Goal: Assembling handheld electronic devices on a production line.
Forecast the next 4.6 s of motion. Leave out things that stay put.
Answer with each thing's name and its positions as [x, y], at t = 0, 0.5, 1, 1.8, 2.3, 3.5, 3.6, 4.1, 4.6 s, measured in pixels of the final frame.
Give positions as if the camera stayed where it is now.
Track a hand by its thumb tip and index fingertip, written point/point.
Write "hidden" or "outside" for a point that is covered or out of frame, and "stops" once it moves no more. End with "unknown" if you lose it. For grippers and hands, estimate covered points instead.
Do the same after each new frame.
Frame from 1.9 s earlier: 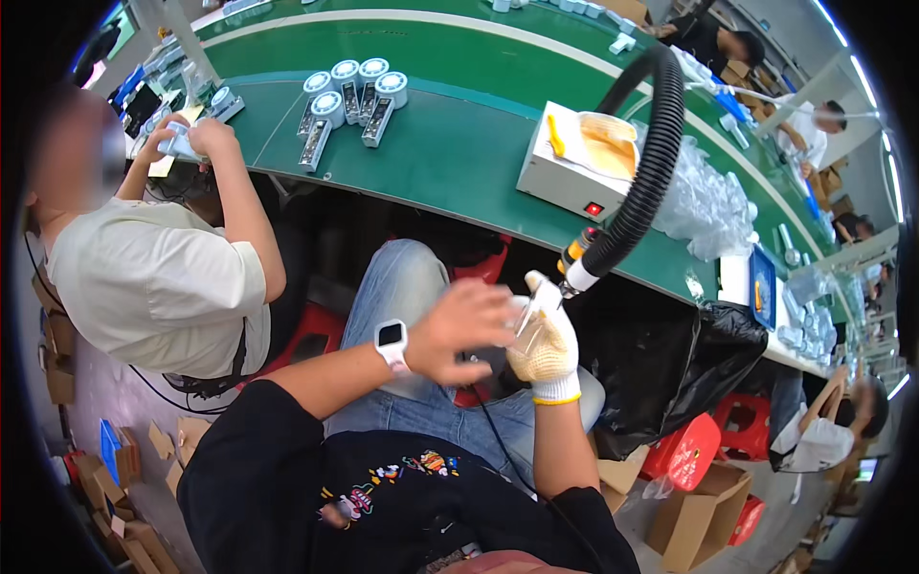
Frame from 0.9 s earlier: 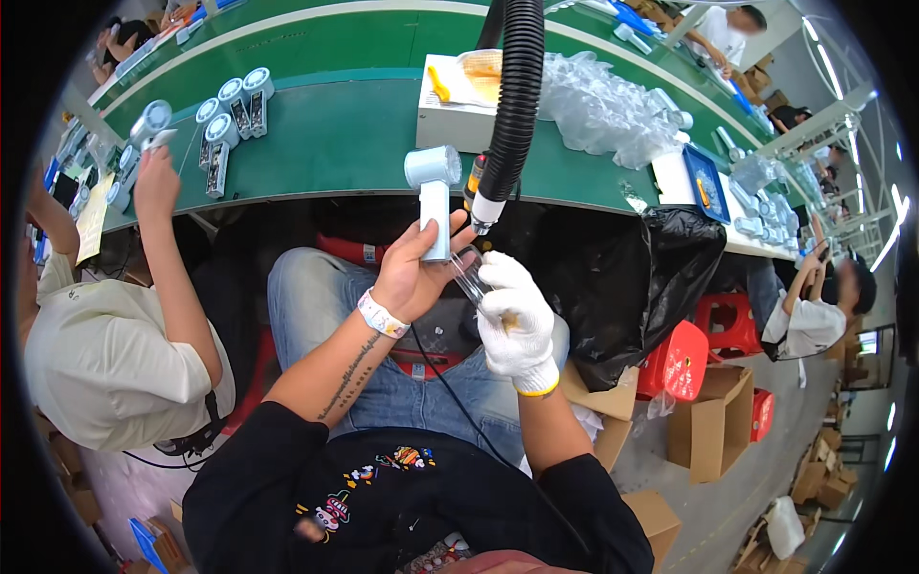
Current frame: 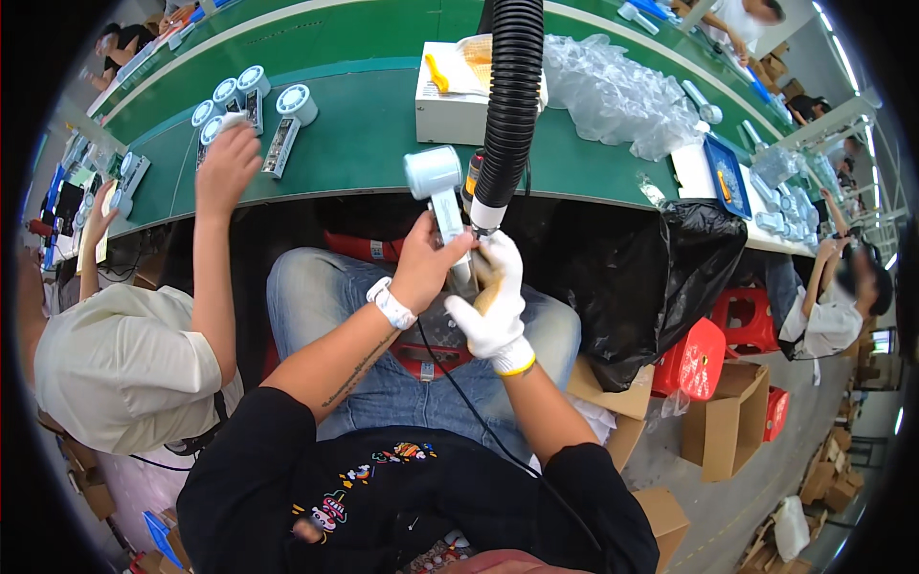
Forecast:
light blue handheld fan: [442, 201] [413, 256] [420, 289] [308, 93] hidden [435, 25] stops
light blue handheld fan: [289, 123] [289, 123] [289, 123] [289, 123] [289, 123] [289, 123] [289, 123] [397, 181] [450, 258]
clear plastic cover: [462, 273] [431, 291] [450, 286] [309, 74] hidden hidden hidden hidden hidden
clear plastic cover: hidden hidden hidden hidden [637, 184] [469, 264] [474, 240] [455, 262] [460, 287]
left hand: [462, 238]/[462, 213] [417, 252]/[386, 187] [412, 272]/[421, 241] [268, 121]/[263, 99] [321, 63]/[327, 54] [430, 247]/[437, 239] [366, 208]/[354, 188] [399, 180]/[408, 173] [433, 240]/[416, 195]
right hand: [452, 292]/[462, 259] [430, 302]/[431, 253] [450, 313]/[464, 253] [657, 160]/[676, 147] [651, 200]/[657, 207] [466, 272]/[490, 224] [447, 257]/[463, 212] [444, 293]/[460, 241] [450, 288]/[464, 247]

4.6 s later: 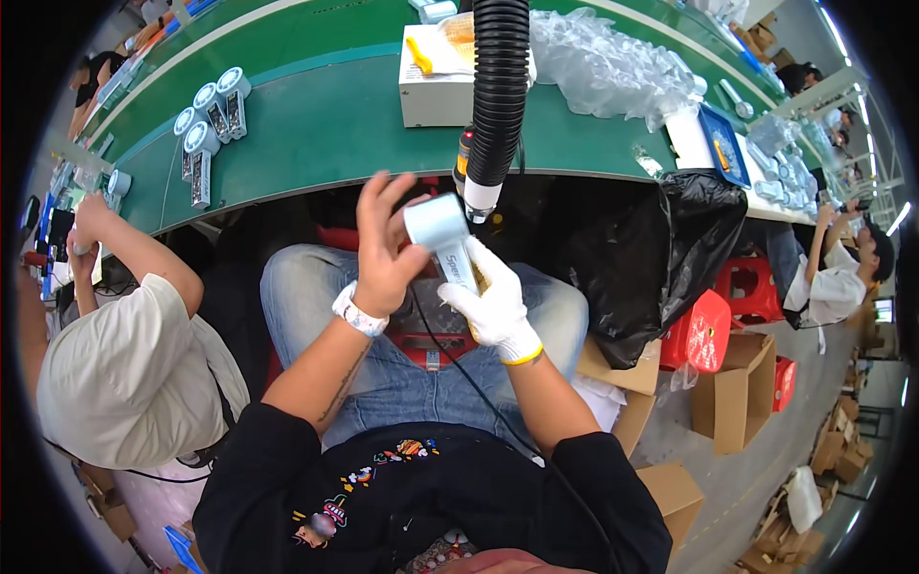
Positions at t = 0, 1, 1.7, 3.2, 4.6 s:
light blue handheld fan: [447, 244] [442, 355] [362, 12] [374, 13] hidden
light blue handheld fan: [234, 98] [234, 98] [234, 98] [234, 98] [450, 247]
clear plastic cover: [458, 273] [466, 353] hidden hidden hidden
clear plastic cover: hidden hidden [592, 146] [437, 250] [463, 277]
small translucent plastic bag: hidden hidden [586, 145] [398, 292] hidden
left hand: [428, 227]/[406, 182] [429, 375]/[430, 337] [362, 29]/[364, 5] [358, 186]/[351, 147] [438, 244]/[419, 198]
right hand: [448, 275]/[460, 232] [463, 366]/[448, 323] [587, 150]/[593, 140] [428, 294]/[415, 247] [443, 287]/[455, 238]

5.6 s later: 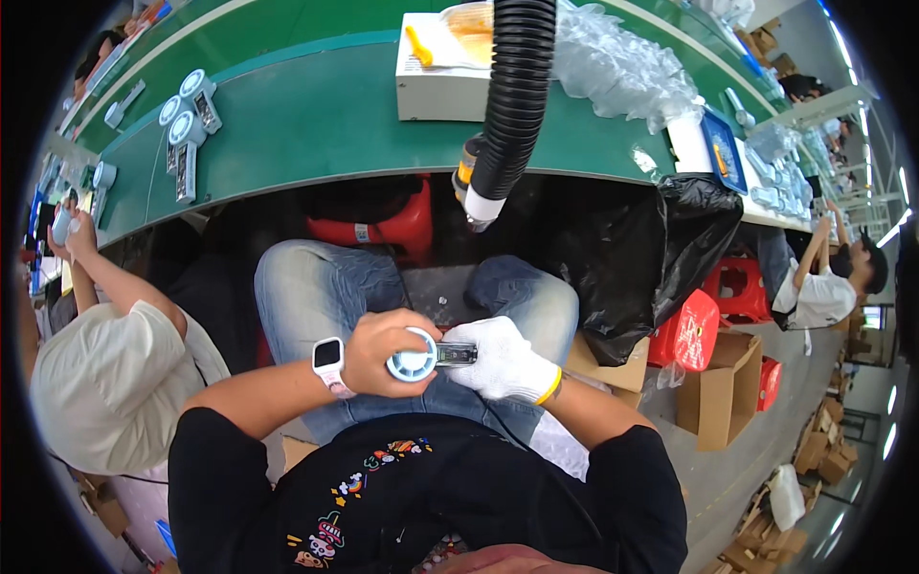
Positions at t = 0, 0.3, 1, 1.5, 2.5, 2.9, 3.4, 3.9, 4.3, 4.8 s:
light blue handheld fan: [429, 354] [436, 294] [415, 311] [340, 9] [400, 5] [400, 5] [400, 5] hidden hidden hidden
light blue handheld fan: hidden hidden [223, 104] [223, 104] [223, 104] [223, 104] [225, 98] [413, 199] [460, 245] [437, 243]
clear plastic cover: [457, 353] [466, 306] [438, 318] hidden hidden hidden hidden hidden hidden hidden
clear plastic cover: hidden hidden hidden hidden [498, 234] [469, 258] [470, 234] [452, 280] [463, 280] [446, 282]
small translucent plastic bag: hidden hidden hidden [613, 93] [574, 236] [689, 248] hidden hidden hidden hidden
left hand: [434, 375]/[433, 343] [436, 324]/[431, 274] [391, 332]/[383, 278] [362, 12]/outside [464, 215]/[475, 210] [446, 209]/[448, 207] [248, 108]/[222, 105] [414, 206]/[423, 196] [459, 260]/[440, 214] [425, 225]/[408, 182]
right hand: [444, 370]/[441, 343] [465, 339]/[465, 325] [480, 318]/[476, 286] [614, 115]/[625, 107] [609, 241]/[606, 230] [574, 285]/[599, 258] [456, 260]/[451, 210] [439, 305]/[453, 258] [440, 289]/[464, 243] [426, 293]/[449, 234]

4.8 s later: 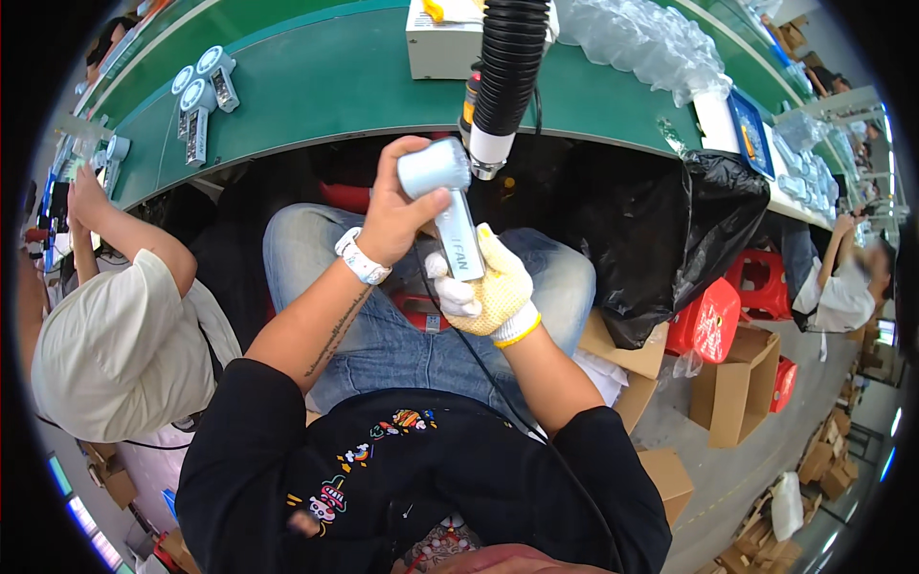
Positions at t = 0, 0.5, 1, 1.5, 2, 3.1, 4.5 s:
light blue handheld fan: [447, 201] [417, 232] [430, 254] [442, 358] outside outside hidden
light blue handheld fan: hidden hidden hidden hidden hidden [280, 46] [469, 194]
clear plastic cover: [457, 244] [452, 234] [463, 273] hidden hidden hidden hidden
clear plastic cover: hidden hidden hidden hidden hidden [490, 203] [482, 235]
left hand: [435, 184]/[420, 140] [408, 237]/[412, 182] [411, 236]/[417, 202] [440, 377]/[448, 334] outside [470, 169]/[486, 153] [467, 198]/[447, 161]
right hand: [435, 255]/[462, 196] [444, 271]/[470, 192] [459, 300]/[503, 204] [459, 373]/[450, 356] [630, 47]/[645, 33] [667, 213]/[680, 210] [459, 245]/[492, 197]

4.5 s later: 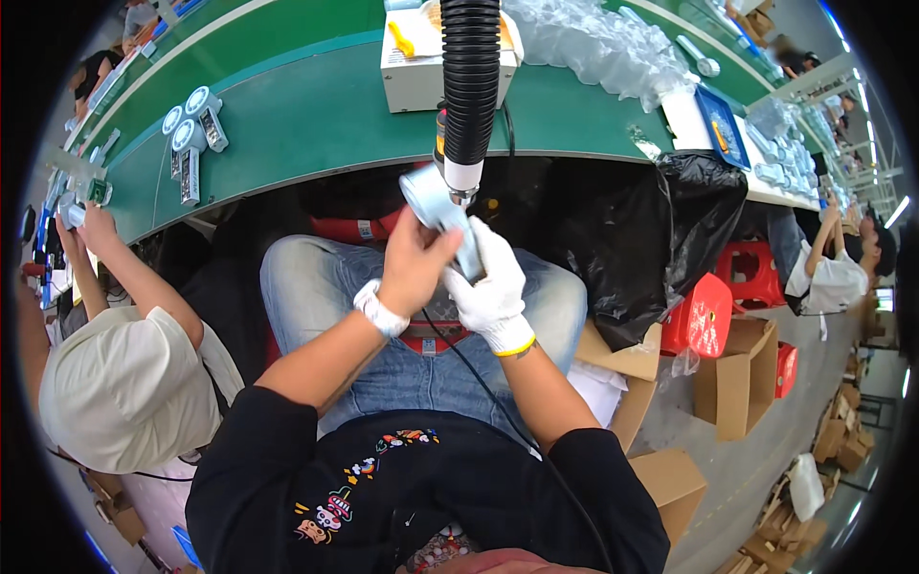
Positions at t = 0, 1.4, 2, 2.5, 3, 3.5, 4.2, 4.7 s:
light blue handheld fan: [447, 218] [351, 228] [316, 66] [388, 237] [354, 199] hidden hidden [345, 4]
clear plastic cover: [465, 255] [393, 228] [343, 43] [438, 257] [389, 205] hidden hidden hidden
clear plastic cover: hidden hidden hidden hidden hidden hidden [441, 235] [461, 231]
small translucent plastic bag: hidden hidden hidden hidden hidden [585, 71] [443, 240] hidden
left hand: [447, 222]/[426, 189] [329, 263]/[297, 223] [281, 73]/[278, 62] [396, 274]/[384, 235] [323, 252]/[304, 214] [331, 12]/outside [432, 221]/[446, 191] [421, 209]/[447, 212]
right hand: [445, 267]/[471, 219] [497, 218]/[493, 179] [591, 140]/[621, 107] [434, 294]/[424, 259] [494, 222]/[498, 180] [600, 84]/[609, 83] [448, 273]/[448, 235] [467, 284]/[492, 242]

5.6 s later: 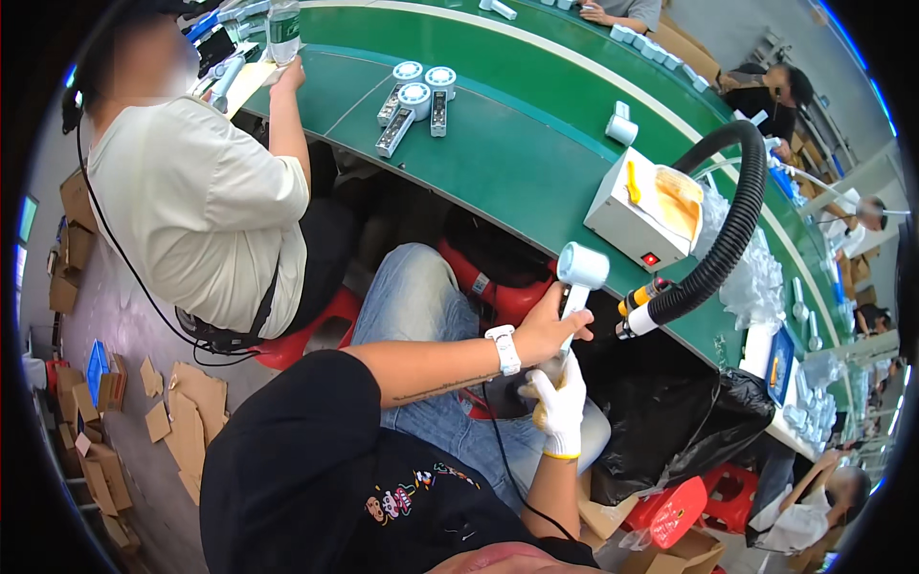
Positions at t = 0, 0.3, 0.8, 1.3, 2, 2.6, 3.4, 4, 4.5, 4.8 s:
light blue handheld fan: [579, 287] [581, 338] [577, 335] [562, 364] [549, 106] [627, 120] [627, 120] [627, 120] [627, 120] hidden
light blue handheld fan: [405, 116] [405, 116] [405, 116] [405, 116] [405, 116] [405, 116] [405, 116] [415, 100] [548, 234] [565, 284]
clear plastic cover: [550, 373] [563, 365] [558, 363] [554, 389] [564, 102] hidden hidden hidden hidden hidden
clear plastic cover: hidden hidden hidden hidden hidden [593, 346] [597, 332] [583, 334] [560, 328] [562, 361]
small translucent plastic bag: hidden hidden hidden hidden [766, 322] [588, 343] [666, 427] hidden hidden hidden
left hand: [583, 310]/[578, 292] [560, 316]/[566, 276] [571, 304]/[577, 276] [522, 384]/[559, 335] [521, 103]/[516, 84] [534, 255]/[567, 270] [582, 340]/[591, 309] [442, 104]/[430, 82] [545, 252]/[552, 224] [570, 312]/[573, 277]
right hand: [538, 370]/[554, 341] [555, 361]/[563, 334] [585, 361]/[554, 336] [534, 409]/[561, 360] [766, 326]/[780, 321] [600, 356]/[646, 330] [582, 391]/[614, 381] [561, 340]/[584, 309] [548, 354]/[581, 323] [543, 369]/[578, 347]

